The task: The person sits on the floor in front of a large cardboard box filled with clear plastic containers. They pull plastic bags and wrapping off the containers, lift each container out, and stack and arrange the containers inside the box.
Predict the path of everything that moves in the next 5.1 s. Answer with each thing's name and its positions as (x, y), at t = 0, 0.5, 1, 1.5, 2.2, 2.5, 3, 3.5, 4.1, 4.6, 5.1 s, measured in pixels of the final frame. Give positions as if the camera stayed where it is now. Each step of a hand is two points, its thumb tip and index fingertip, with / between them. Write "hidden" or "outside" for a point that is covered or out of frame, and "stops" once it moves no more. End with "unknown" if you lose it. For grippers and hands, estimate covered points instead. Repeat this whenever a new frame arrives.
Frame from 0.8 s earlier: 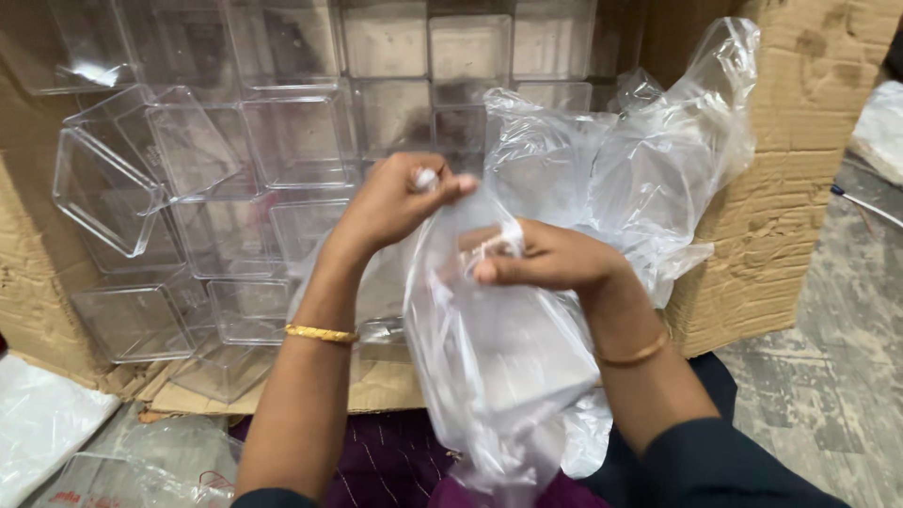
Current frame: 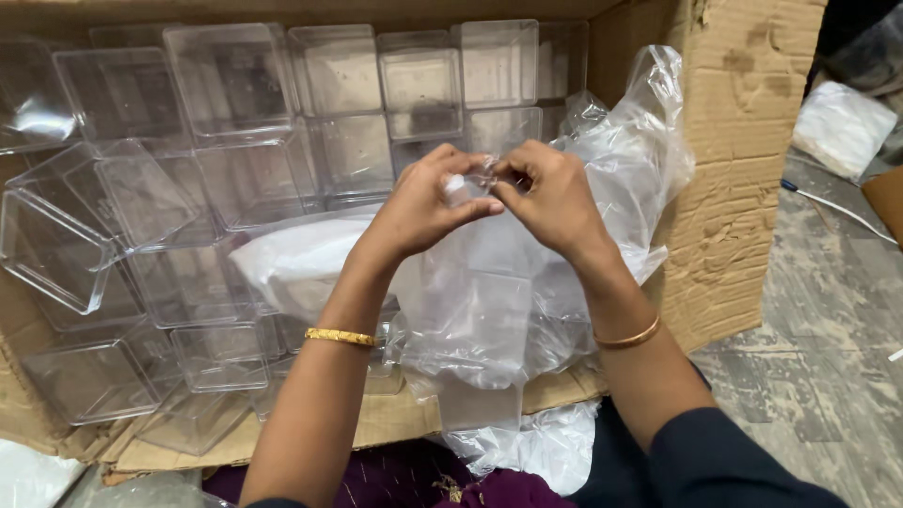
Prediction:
bunch of clear plastic bags: (480, 282) (515, 259) (493, 248) (490, 254) (489, 244) (491, 255) (505, 253) (552, 273) (591, 244) hidden hidden
long whitish plastic bag: (310, 265) (320, 260) (288, 303) (271, 329) (286, 335) (289, 353) (300, 347) (327, 336) (383, 346) (365, 313) (385, 314)
left hand: (494, 208)/(484, 166) (503, 200)/(504, 174) (431, 190)/(432, 175) (446, 219)/(450, 202) (448, 196)/(447, 185) (437, 201)/(434, 192) (452, 201)/(451, 190) (544, 209)/(538, 198) (423, 258)/(424, 237) (459, 241)/(462, 208) (503, 312)/(522, 285)
right hand: (496, 182)/(500, 166) (630, 114)/(633, 99) (544, 161)/(529, 134) (540, 130)/(541, 127) (589, 155)/(578, 133) (640, 185)/(653, 180) (634, 253)/(619, 245) (547, 230)/(553, 153) (722, 199)/(721, 184) unknown

